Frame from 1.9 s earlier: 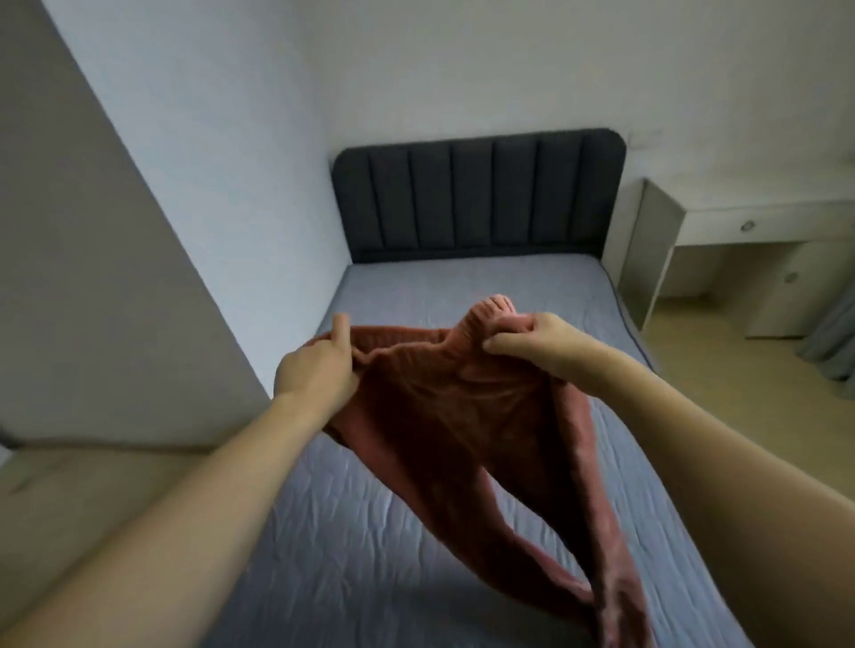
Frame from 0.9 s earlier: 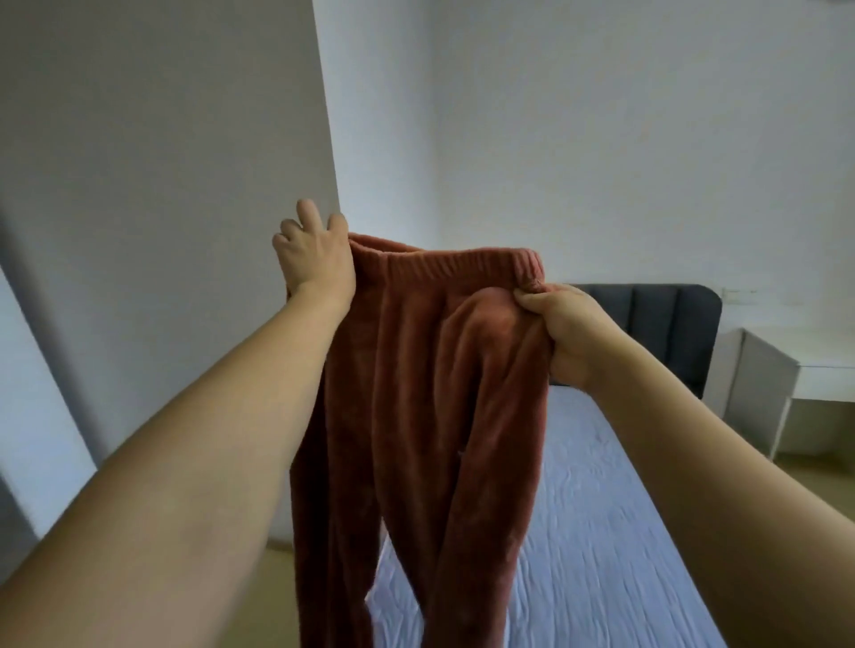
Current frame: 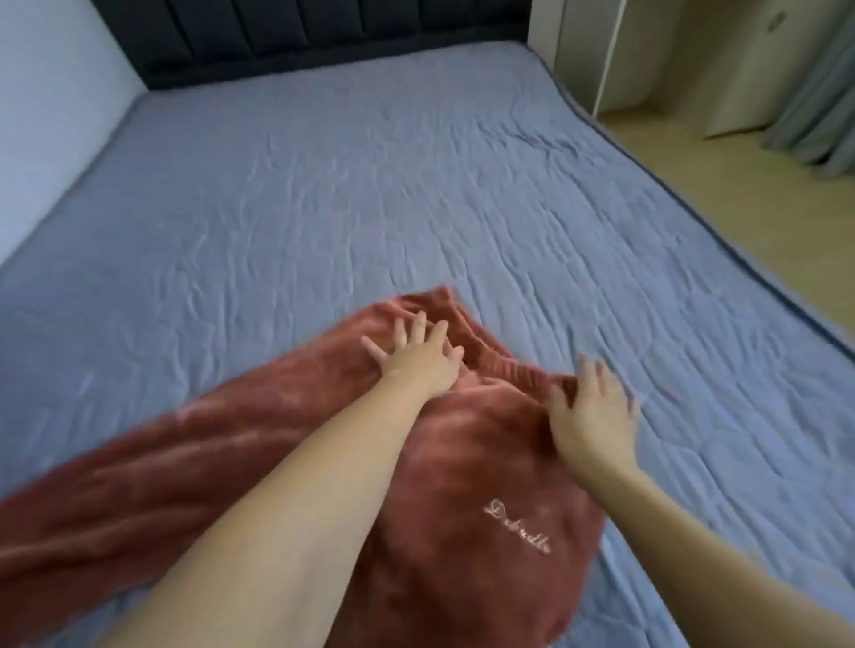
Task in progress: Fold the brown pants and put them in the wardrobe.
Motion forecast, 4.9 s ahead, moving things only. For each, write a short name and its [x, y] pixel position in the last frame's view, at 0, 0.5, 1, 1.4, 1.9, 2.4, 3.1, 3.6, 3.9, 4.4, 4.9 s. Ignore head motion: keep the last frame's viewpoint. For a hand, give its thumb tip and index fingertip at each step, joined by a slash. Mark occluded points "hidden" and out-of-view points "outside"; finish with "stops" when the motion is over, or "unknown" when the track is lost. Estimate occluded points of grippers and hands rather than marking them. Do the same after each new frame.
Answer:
reddish-brown fleece pants: [401, 474] [381, 476] [393, 419] [376, 463] [316, 597] [253, 633] outside outside outside [212, 612] [286, 584]
left hand: [455, 345]/[440, 320] [413, 336]/[390, 310] [387, 306]/[365, 304] [435, 443]/[423, 393] outside outside outside outside outside [285, 571]/[268, 533] [403, 569]/[379, 542]
right hand: [555, 391]/[588, 359] [494, 373]/[531, 371] [538, 332]/[547, 342] [551, 371]/[600, 348] [575, 494]/[620, 450] [227, 615]/[239, 582] [110, 636]/[132, 634] outside [280, 639]/[313, 561] outside/[387, 611] [505, 541]/[519, 546]

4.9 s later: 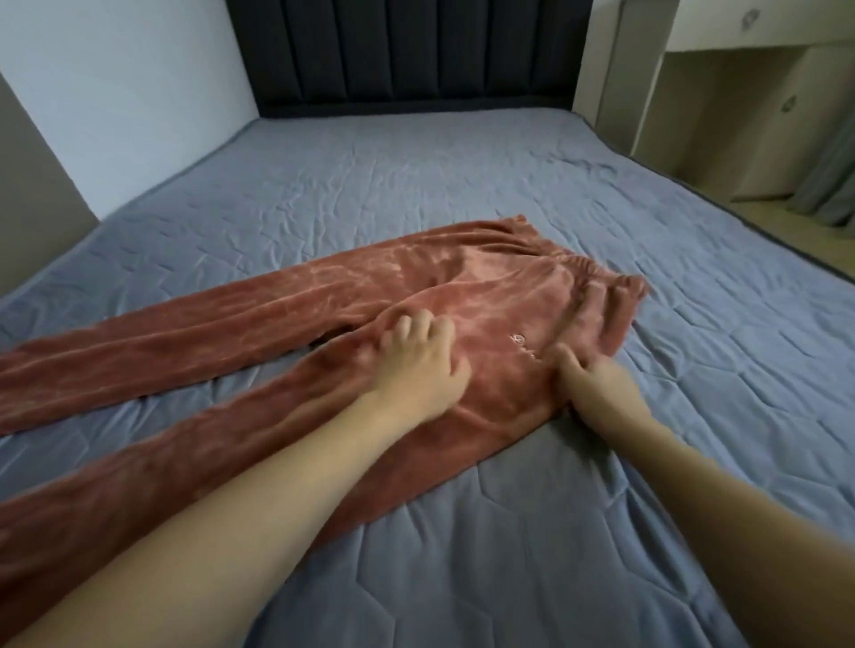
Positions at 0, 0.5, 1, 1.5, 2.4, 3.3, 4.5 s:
reddish-brown fleece pants: [361, 367] [399, 369] [327, 399] [227, 421] [240, 407] [310, 391] [376, 323]
left hand: [464, 363]/[444, 346] [509, 406]/[500, 395] [95, 483]/[65, 473] outside [80, 521]/[86, 475] [233, 337]/[230, 318] [350, 313]/[348, 320]
right hand: [556, 347]/[565, 375] [605, 316]/[641, 277] [196, 423]/[231, 381] [88, 473]/[112, 463] [110, 428]/[133, 417] [346, 322]/[366, 294] [586, 237]/[583, 233]

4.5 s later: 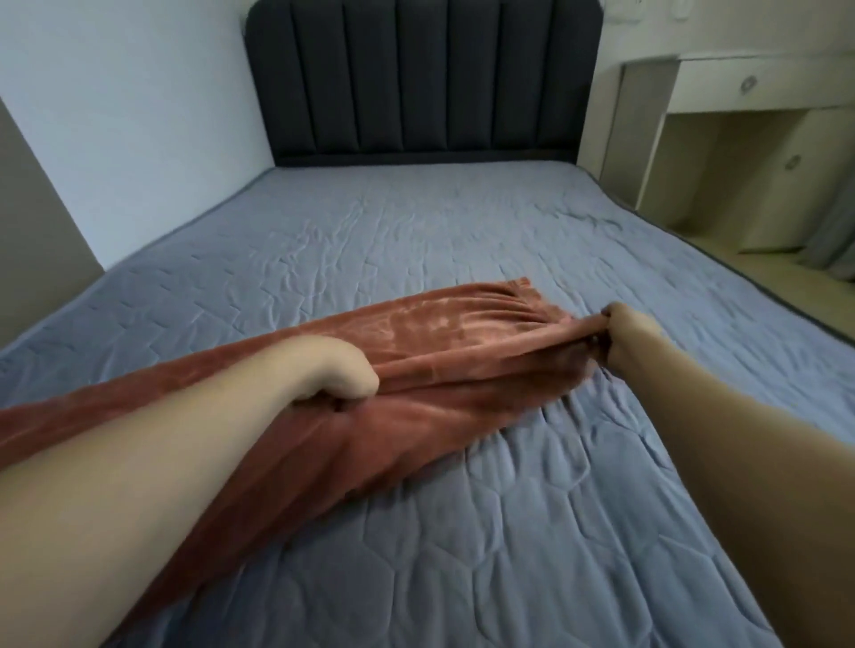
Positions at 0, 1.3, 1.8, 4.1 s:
reddish-brown fleece pants: [367, 401] [317, 387] [194, 415] [481, 322]
left hand: [337, 396]/[336, 400] [321, 341]/[310, 337] outside [527, 237]/[520, 252]
right hand: [593, 310]/[590, 305] [367, 325]/[385, 310] [229, 370]/[240, 356] [534, 336]/[532, 323]

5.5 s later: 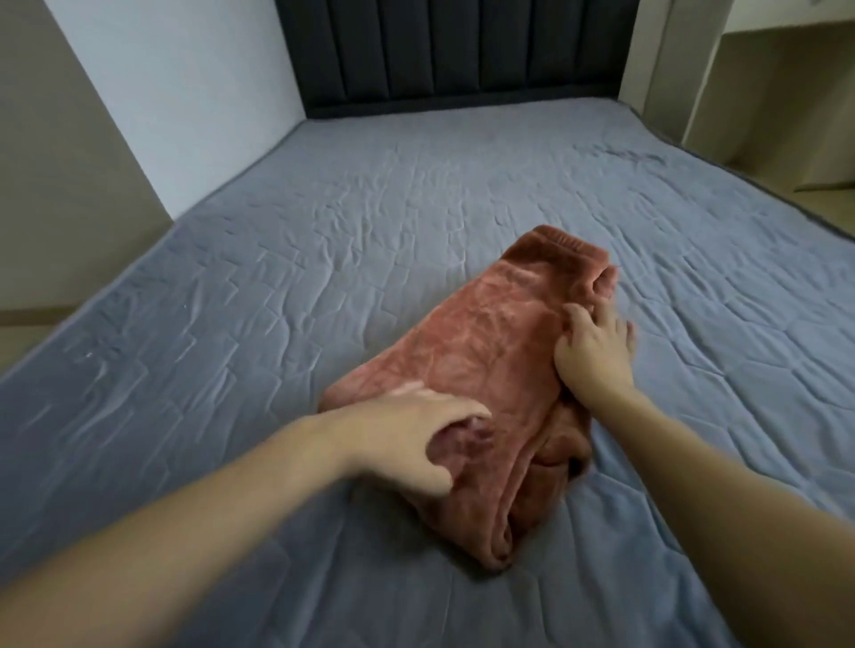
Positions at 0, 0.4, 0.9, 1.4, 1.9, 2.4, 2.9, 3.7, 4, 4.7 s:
reddish-brown fleece pants: [492, 381] [502, 371] [550, 262] [538, 305] [539, 293] outside hidden hidden hidden hidden
left hand: [447, 482]/[482, 409] [383, 367]/[403, 342] [529, 161]/[495, 152] [532, 229]/[499, 246] [529, 208]/[499, 237] outside unknown
right hand: [566, 340]/[567, 304] [523, 364]/[499, 370] [642, 260]/[604, 253] [593, 260]/[602, 283] [583, 224]/[580, 248] outside unknown

